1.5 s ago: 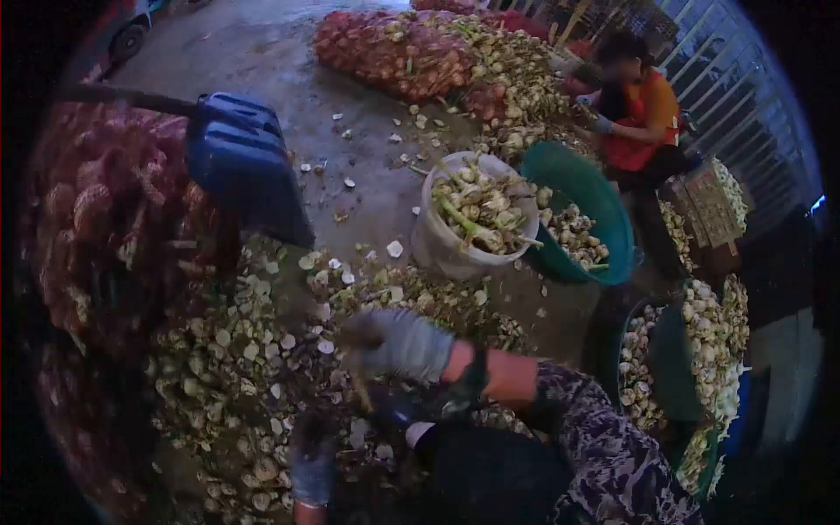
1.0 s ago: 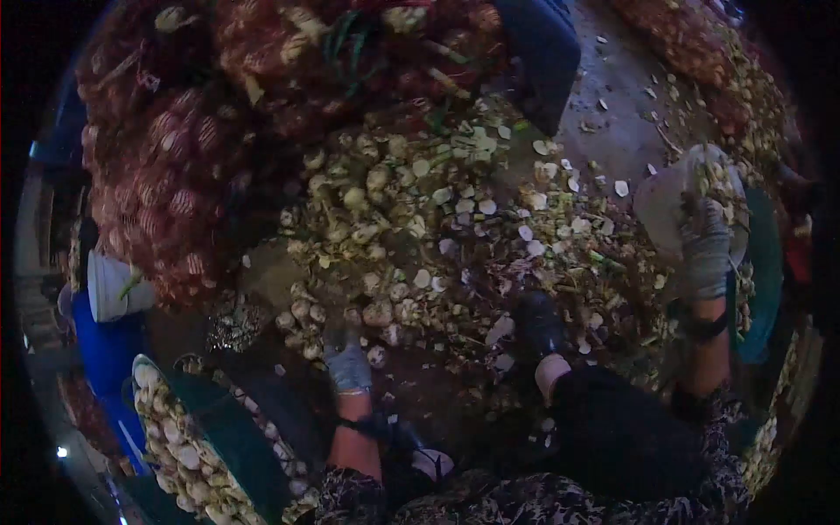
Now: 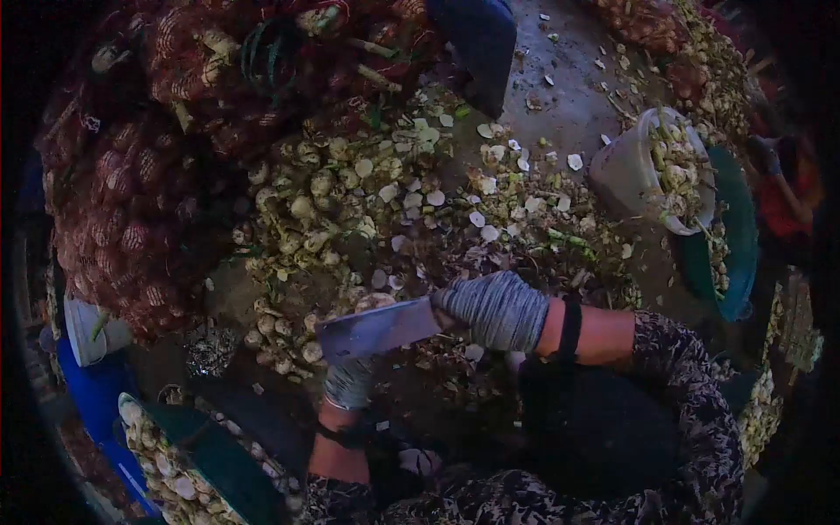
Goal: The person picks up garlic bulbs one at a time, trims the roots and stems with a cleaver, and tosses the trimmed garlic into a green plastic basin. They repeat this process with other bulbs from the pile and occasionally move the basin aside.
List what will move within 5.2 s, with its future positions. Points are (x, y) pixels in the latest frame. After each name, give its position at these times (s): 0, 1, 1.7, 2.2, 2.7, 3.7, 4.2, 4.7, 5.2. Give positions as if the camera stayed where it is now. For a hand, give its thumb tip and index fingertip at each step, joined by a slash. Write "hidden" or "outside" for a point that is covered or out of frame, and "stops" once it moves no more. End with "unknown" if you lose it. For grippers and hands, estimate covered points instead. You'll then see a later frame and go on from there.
steel cleaver: (381, 328) (401, 359) (395, 305) (420, 318) (443, 266) (430, 275) (423, 247) (404, 339) (412, 354)
garlic bulb: (374, 304) (404, 320) (426, 332) hidden hidden hidden hidden hidden hidden
large garlic bulb: (339, 320) (339, 320) (339, 320) (339, 320) (339, 320) (405, 360) (404, 319) (399, 306) (408, 316)
left hand: (385, 340)/(380, 313) (435, 340)/(432, 311) (433, 316)/(439, 297) (388, 342)/(381, 328) (260, 352)/(243, 336) (412, 354)/(405, 328) (420, 344)/(396, 298) (424, 338)/(415, 307) (440, 350)/(432, 315)
right hand: (461, 319)/(447, 300) (469, 324)/(461, 315) (448, 332)/(437, 289) (487, 313)/(477, 301) (495, 288)/(490, 272) (465, 301)/(467, 270) (440, 286)/(442, 297) (484, 322)/(474, 307) (482, 321)/(478, 310)

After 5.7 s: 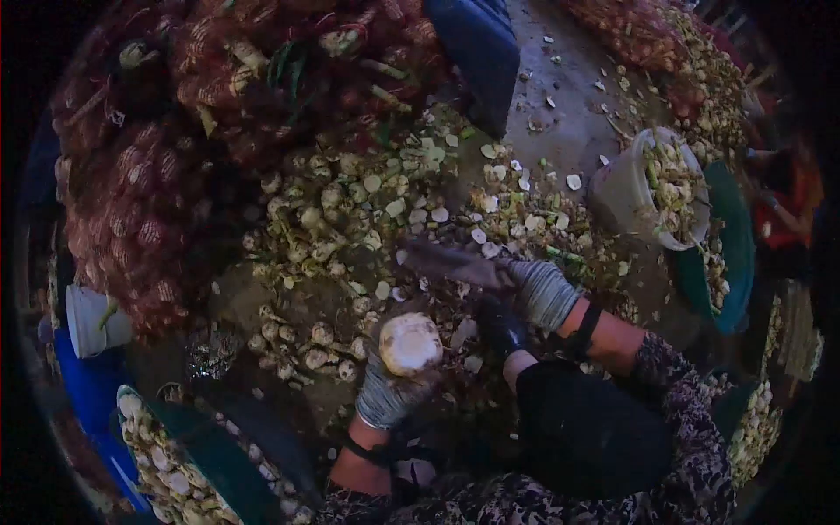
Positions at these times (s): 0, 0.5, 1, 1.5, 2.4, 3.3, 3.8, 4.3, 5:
steel cleaver: (451, 264) (422, 351) (460, 279) (475, 292) (411, 359) (442, 273) (430, 326) (449, 280) (392, 358)
large garlic bulb: (409, 344) (403, 335) (118, 492) hidden hidden hidden hidden hidden hidden
garlic bulb: hidden hidden hidden hidden (409, 327) (446, 317) hidden hidden hidden
garlic bulb: (323, 333) (323, 333) (323, 333) (323, 333) (323, 333) (323, 333) (323, 333) (323, 333) (395, 327)
left hand: (426, 360)/(424, 326) (431, 359)/(434, 339) (152, 462)/(134, 423) (360, 312)/(356, 279) (422, 351)/(414, 320) (449, 326)/(422, 295) (417, 346)/(416, 329) (245, 374)/(227, 354) (389, 334)/(401, 323)
right hand: (512, 291)/(502, 267) (481, 332)/(478, 322) (508, 300)/(507, 284) (519, 301)/(516, 286) (478, 335)/(471, 330) (450, 321)/(451, 291) (488, 329)/(477, 309) (496, 308)/(490, 290) (463, 340)/(455, 333)

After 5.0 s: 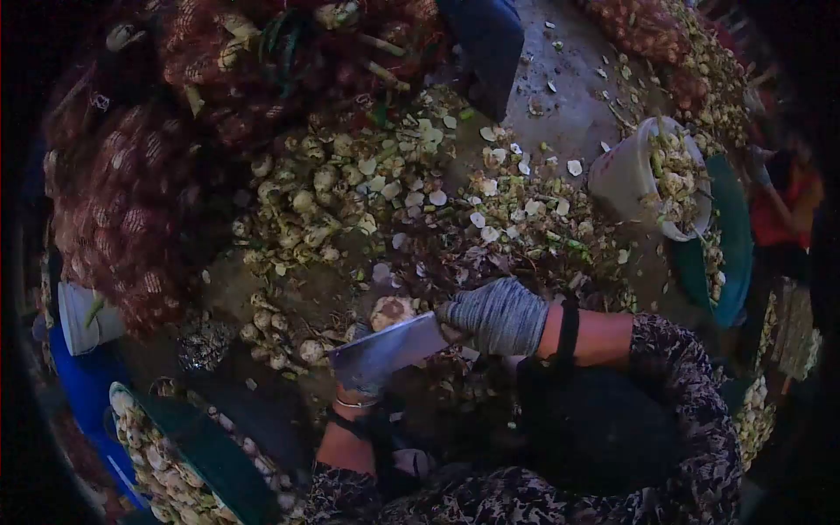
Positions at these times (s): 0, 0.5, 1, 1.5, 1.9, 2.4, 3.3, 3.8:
steel cleaver: (390, 348) (406, 351) (431, 265) (404, 351) (405, 267) (426, 240) (425, 284) (428, 268)
garlic bulb: (392, 315) (403, 317) (430, 315) (423, 312) (417, 310) (411, 308) (399, 336) hidden
left hand: (387, 323)/(398, 310) (426, 342)/(437, 329) (453, 319)/(408, 273) (433, 338)/(434, 321) (447, 325)/(439, 289) (432, 330)/(409, 285) (422, 355)/(417, 321) (220, 392)/(196, 379)
right hand: (465, 328)/(457, 321) (476, 320)/(465, 309) (444, 318)/(440, 284) (483, 333)/(469, 315) (444, 308)/(449, 276) (451, 297)/(451, 280) (494, 293)/(488, 281) (483, 282)/(481, 269)

